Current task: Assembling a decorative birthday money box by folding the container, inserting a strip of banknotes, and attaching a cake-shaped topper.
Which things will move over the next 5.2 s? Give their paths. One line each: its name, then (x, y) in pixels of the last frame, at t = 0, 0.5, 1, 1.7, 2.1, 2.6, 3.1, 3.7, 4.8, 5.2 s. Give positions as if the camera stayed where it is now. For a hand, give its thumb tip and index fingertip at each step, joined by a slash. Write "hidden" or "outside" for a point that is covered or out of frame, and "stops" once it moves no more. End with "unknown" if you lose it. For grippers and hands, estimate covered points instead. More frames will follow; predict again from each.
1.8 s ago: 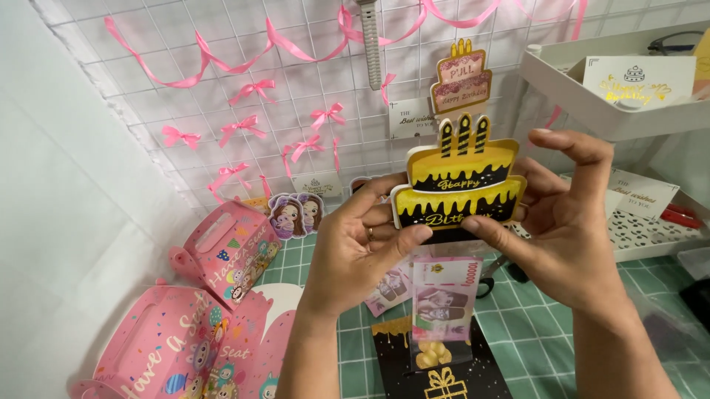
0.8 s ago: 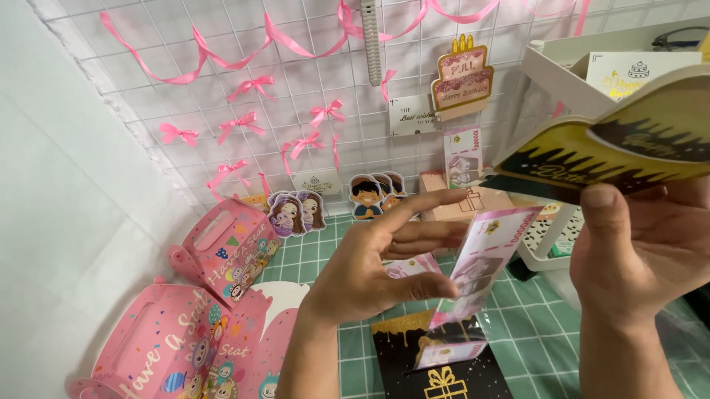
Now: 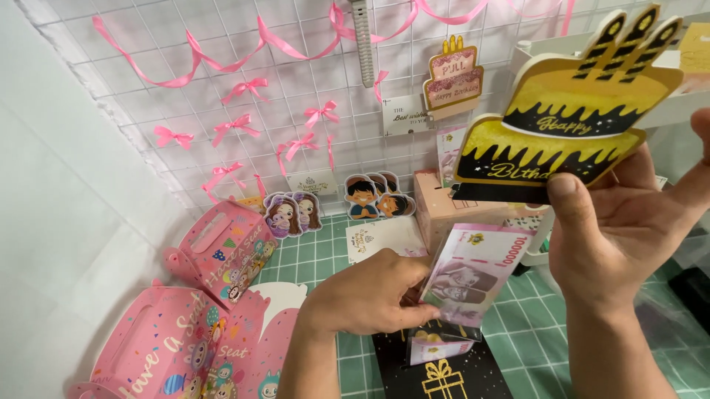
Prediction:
yellow and black cake topper: (560, 131) (558, 129) (572, 117) (435, 210) (445, 233) (446, 241) (430, 267) (428, 298) (441, 304) (440, 312)
strip of pink banknotes: (468, 279) (466, 278) (470, 270) (442, 323) (448, 338) (447, 341) (442, 344) (440, 356) (439, 360) hidden
left hand: (434, 316)/(430, 295) (462, 317)/(458, 294) (458, 334)/(450, 305) (405, 358)/(427, 280) (428, 373)/(426, 342) (423, 364)/(421, 348) (423, 368)/(419, 346) (410, 371)/(399, 333) (426, 364)/(421, 333) (427, 369)/(421, 340)
right hand: (563, 173)/(700, 121) (561, 172)/(684, 119) (573, 162)/(706, 109) (472, 236)/(504, 157) (480, 260)/(509, 188) (481, 270)/(513, 198) (463, 287)/(485, 221) (456, 315)/(464, 260) (466, 321)/(473, 278) (465, 329)/(472, 285)

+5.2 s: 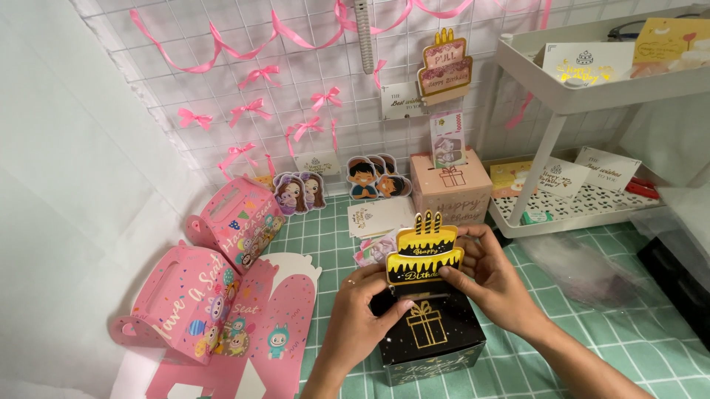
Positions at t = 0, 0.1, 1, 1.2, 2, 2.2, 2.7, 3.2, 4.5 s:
yellow and black cake topper: (425, 258) (427, 260) (418, 276) (418, 278) (414, 279) (414, 279) (410, 269) (412, 271) (427, 276)
left hand: (412, 302)/(408, 281) (415, 305)/(411, 282) (392, 296)/(387, 299) (392, 299)/(388, 300) (388, 299)/(389, 300) (389, 300)/(390, 299) (385, 295)/(384, 275) (380, 290)/(382, 284) (389, 287)/(389, 285)
right hand: (445, 272)/(453, 238) (446, 273)/(454, 238) (439, 287)/(442, 254) (439, 287)/(440, 255) (440, 288)/(438, 258) (440, 289)/(438, 258) (446, 279)/(441, 243) (448, 275)/(444, 244) (453, 287)/(460, 284)

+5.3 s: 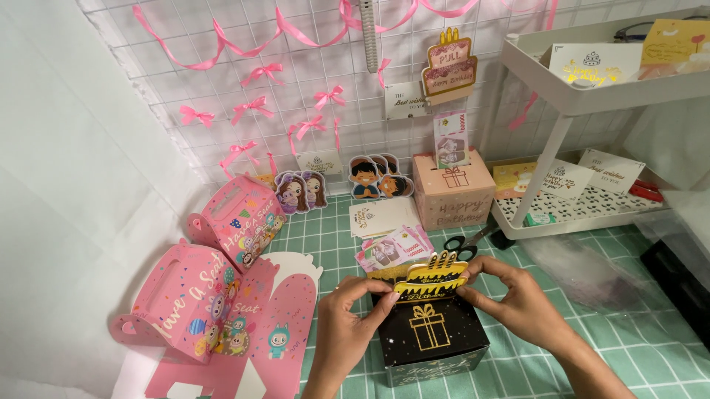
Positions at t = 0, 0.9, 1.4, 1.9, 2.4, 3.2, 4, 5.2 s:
yellow and black cake topper: (430, 282) (426, 284) (425, 284) (423, 285) (423, 284) (425, 286) (421, 276) (422, 259)
left hand: (395, 294)/(393, 292) (391, 298)/(390, 295) (391, 300)/(387, 299) (391, 300)/(387, 302) (390, 300)/(387, 300) (392, 302)/(391, 292) (390, 290)/(399, 278) (381, 297)/(392, 289)
right hand: (459, 291)/(464, 287) (451, 296)/(459, 286) (449, 296)/(456, 287) (435, 303)/(431, 279) (434, 299)/(432, 282) (442, 348)/(442, 334) (447, 351)/(439, 333) (454, 327)/(447, 315)

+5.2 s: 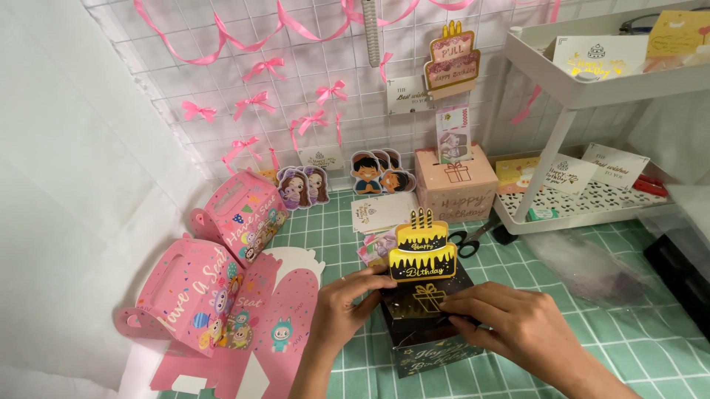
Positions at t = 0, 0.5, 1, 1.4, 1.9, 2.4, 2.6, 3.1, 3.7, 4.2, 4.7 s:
yellow and black cake topper: (423, 253) (421, 255) (422, 260) (427, 259) (432, 263) (432, 266) (432, 266) (429, 269) (425, 272) (419, 265) (432, 278)
left hand: (382, 291)/(393, 283) (384, 291)/(394, 286) (386, 293)/(394, 290) (388, 296)/(394, 289) (390, 300)/(393, 296) (390, 302)/(393, 298) (390, 301)/(392, 299) (390, 301)/(392, 298) (376, 304)/(383, 298) (386, 346)/(379, 325) (402, 349)/(396, 349)
right hand: (454, 320)/(448, 308) (451, 322)/(447, 311) (460, 281)/(475, 233) (431, 277)/(424, 241) (434, 280)/(430, 255) (435, 282)/(431, 256) (434, 280)/(430, 256) (433, 283)/(429, 258) (437, 275)/(432, 251) (457, 251)/(451, 220) (453, 283)/(451, 240)

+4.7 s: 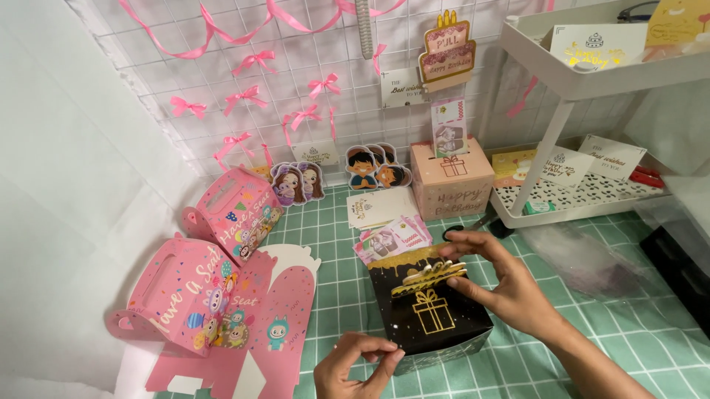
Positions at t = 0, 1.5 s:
yellow and black cake topper: (429, 276) (415, 267)
right hand: (451, 281)/(448, 237) (451, 260)/(458, 226)

